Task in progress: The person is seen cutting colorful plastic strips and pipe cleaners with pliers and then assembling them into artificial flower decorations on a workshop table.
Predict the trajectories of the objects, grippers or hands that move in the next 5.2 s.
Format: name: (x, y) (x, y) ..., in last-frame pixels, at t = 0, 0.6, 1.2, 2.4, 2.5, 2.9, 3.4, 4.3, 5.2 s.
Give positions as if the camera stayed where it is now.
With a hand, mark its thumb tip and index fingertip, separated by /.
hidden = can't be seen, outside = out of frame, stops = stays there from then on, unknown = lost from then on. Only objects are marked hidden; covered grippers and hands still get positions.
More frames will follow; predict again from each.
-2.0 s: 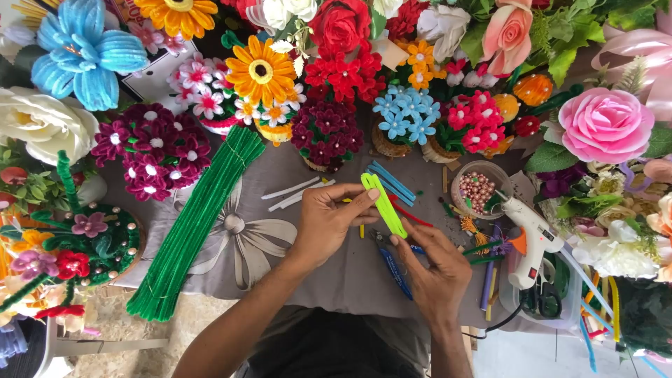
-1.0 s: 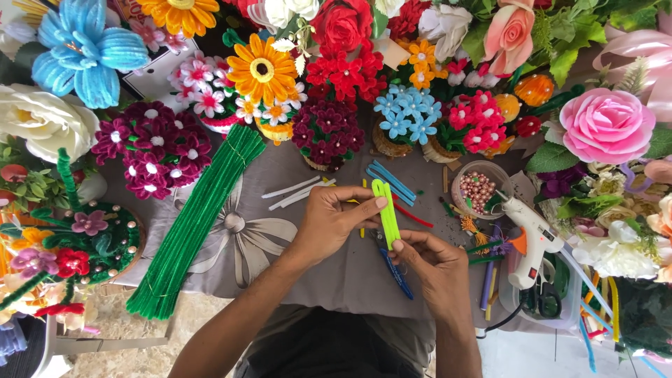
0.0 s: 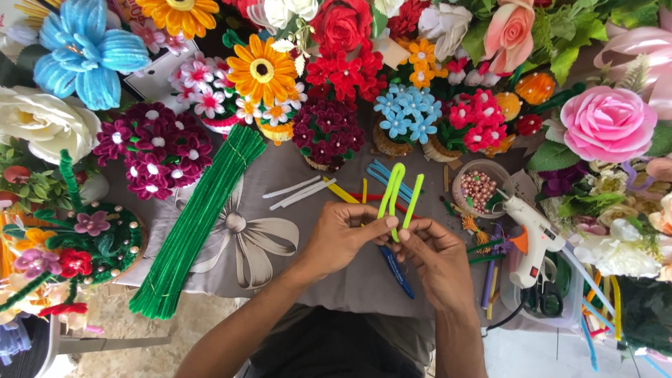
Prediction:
lime green pipe cleaner: (399, 202) (408, 201) (408, 204) (398, 246) (398, 247) (399, 246) (404, 246) (403, 239) (395, 219)
left hand: (397, 221)/(400, 223) (401, 228)/(402, 231) (405, 231)/(408, 233) (411, 219)/(413, 226) (410, 219)/(410, 228) (409, 223)/(412, 223) (406, 220)/(409, 212) (406, 217)/(409, 210) (389, 198)/(393, 192)
right hand: (402, 233)/(400, 232) (409, 231)/(412, 234) (415, 248)/(416, 239) (418, 225)/(422, 208) (415, 225)/(419, 210) (413, 216)/(415, 217) (414, 219)/(412, 209) (410, 225)/(415, 210) (408, 232)/(407, 210)

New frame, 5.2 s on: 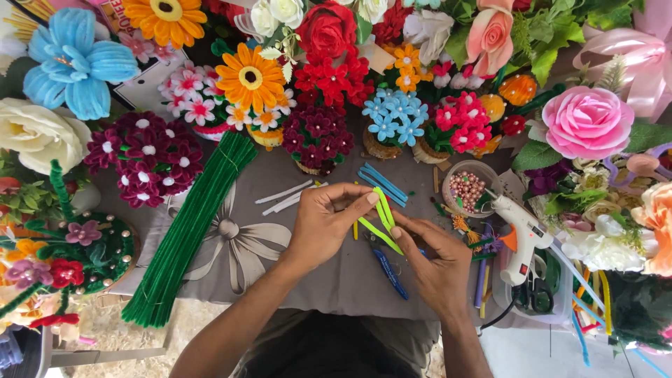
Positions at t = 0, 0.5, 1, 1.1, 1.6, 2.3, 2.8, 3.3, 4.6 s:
lime green pipe cleaner: (382, 219) (378, 222) (377, 214) (375, 212) (365, 211) (352, 209) (347, 210) stops
left hand: (375, 199)/(379, 194) (378, 199)/(381, 196) (385, 218)/(389, 218) (387, 210)/(393, 206) (369, 191)/(388, 189) (325, 168)/(353, 197) (312, 179)/(343, 202) (314, 177)/(338, 206) (310, 174)/(349, 199)
right hand: (395, 232)/(394, 211) (387, 240)/(383, 232) (382, 233)/(383, 226) (379, 234)/(379, 226) (370, 240)/(367, 240) (370, 247)/(367, 235) (364, 246)/(374, 236) (366, 246)/(373, 243) (361, 258)/(377, 239)

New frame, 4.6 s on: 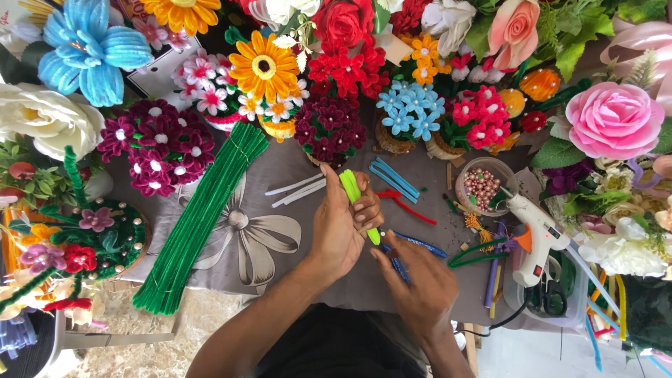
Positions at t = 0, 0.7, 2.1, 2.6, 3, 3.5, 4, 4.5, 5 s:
lime green pipe cleaner: (359, 205) (362, 205) (355, 206) (358, 206) (370, 233) (372, 245) (379, 236) (376, 238) (362, 213)
left hand: (323, 167)/(363, 193) (345, 186)/(376, 198) (342, 184)/(360, 212) (340, 185)/(376, 200) (370, 208)/(381, 244) (381, 211)/(397, 260) (382, 225)/(384, 255) (380, 229)/(391, 257) (369, 217)/(385, 230)
right hand: (372, 254)/(389, 235) (380, 245)/(372, 246) (373, 241)/(368, 249) (369, 247)/(362, 254) (394, 231)/(388, 208) (388, 227)/(378, 227) (389, 229)/(379, 221) (387, 231)/(375, 229) (395, 277)/(424, 235)

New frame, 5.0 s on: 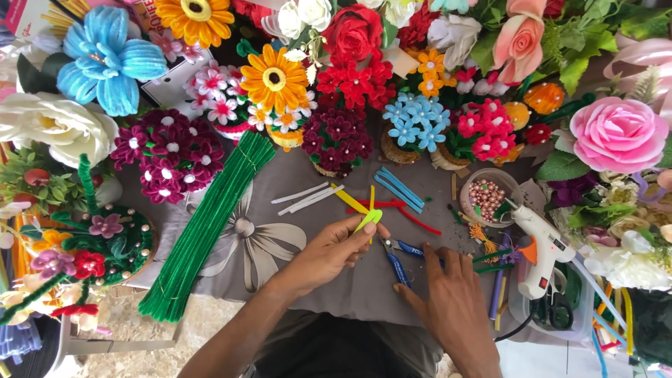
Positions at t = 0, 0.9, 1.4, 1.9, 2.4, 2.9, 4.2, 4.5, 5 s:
lime green pipe cleaner: (368, 223) (370, 214) (374, 214) (374, 215) (376, 219) (356, 202) (359, 219) (370, 222) (379, 243)
blue-handled cutting pliers: (400, 258) (403, 245) (407, 246) (408, 247) (409, 252) (412, 262) (418, 226) (429, 225) (444, 221)
left hand: (375, 227)/(390, 239) (378, 215)/(393, 211) (378, 218)/(393, 213) (378, 220)/(393, 213) (380, 224)/(394, 216) (362, 204)/(380, 212) (347, 207)/(376, 197) (352, 215)/(384, 196) (380, 239)/(386, 229)
right hand: (399, 287)/(428, 244) (417, 251)/(387, 242) (423, 247)/(387, 239) (419, 249)/(389, 243) (415, 248)/(390, 264) (400, 270)/(381, 261) (383, 242)/(390, 228) (401, 229)/(405, 219) (406, 235)/(411, 224)

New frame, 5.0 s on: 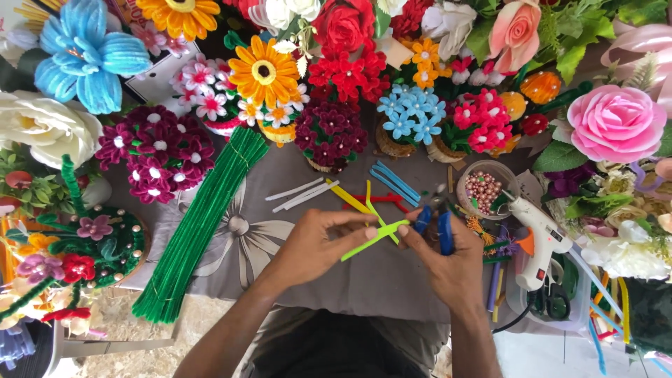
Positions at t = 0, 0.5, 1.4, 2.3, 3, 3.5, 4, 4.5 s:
lime green pipe cleaner: (374, 239) (368, 225) (377, 217) (371, 226) (364, 239) (359, 240) (354, 254) (359, 235)
blue-handled cutting pliers: (437, 218) (410, 240) (403, 244) (404, 251) (401, 252) (398, 254) (399, 263) (449, 233)
left hand: (375, 235)/(381, 224) (377, 221)/(380, 213) (378, 220)/(384, 212) (376, 226)/(381, 216) (380, 219)/(388, 222) (376, 220)/(383, 224) (375, 230)/(379, 238) (376, 221)/(378, 227)
right hand: (400, 230)/(405, 219) (407, 249)/(390, 244) (403, 247)/(381, 250) (400, 247)/(388, 272) (397, 250)/(385, 272) (393, 250)/(382, 273) (390, 255)/(390, 288) (442, 241)/(450, 229)

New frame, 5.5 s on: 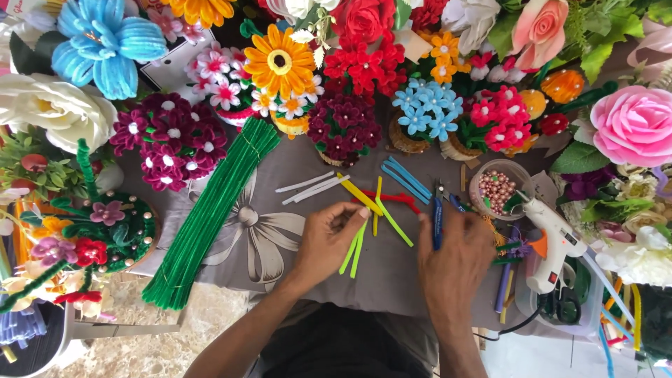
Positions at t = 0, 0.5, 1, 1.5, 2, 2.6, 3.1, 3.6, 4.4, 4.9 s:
lime green pipe cleaner: (355, 248) (364, 238) (339, 225) (346, 230) (344, 223) (308, 222) (293, 203) (297, 202) (283, 188) (283, 188)
bunch of short white pipe cleaner pieces: (312, 187) (312, 187) (312, 187) (316, 183) (304, 173) (280, 177) stops
bunch of short yellow pipe cleaner pieces: (365, 198) (365, 198) (365, 198) (365, 198) (365, 198) (365, 198) (365, 198) (361, 197) (321, 225) (323, 226)
left hand: (366, 214)/(371, 220) (357, 212)/(360, 213) (329, 222)/(332, 218) (311, 195)/(303, 183) (292, 189)/(293, 183) (307, 233)/(310, 215) (277, 212)/(282, 205) (284, 208)/(290, 201) (309, 225)/(311, 207) (318, 234)/(320, 213)
right hand: (423, 219)/(447, 205) (378, 240)/(379, 233) (348, 243)/(345, 232) (350, 239)/(353, 228) (348, 232)/(350, 223) (319, 228)/(320, 224) (360, 207)/(371, 198) (374, 213)/(374, 208) (345, 223)/(347, 211) (410, 211)/(412, 205)

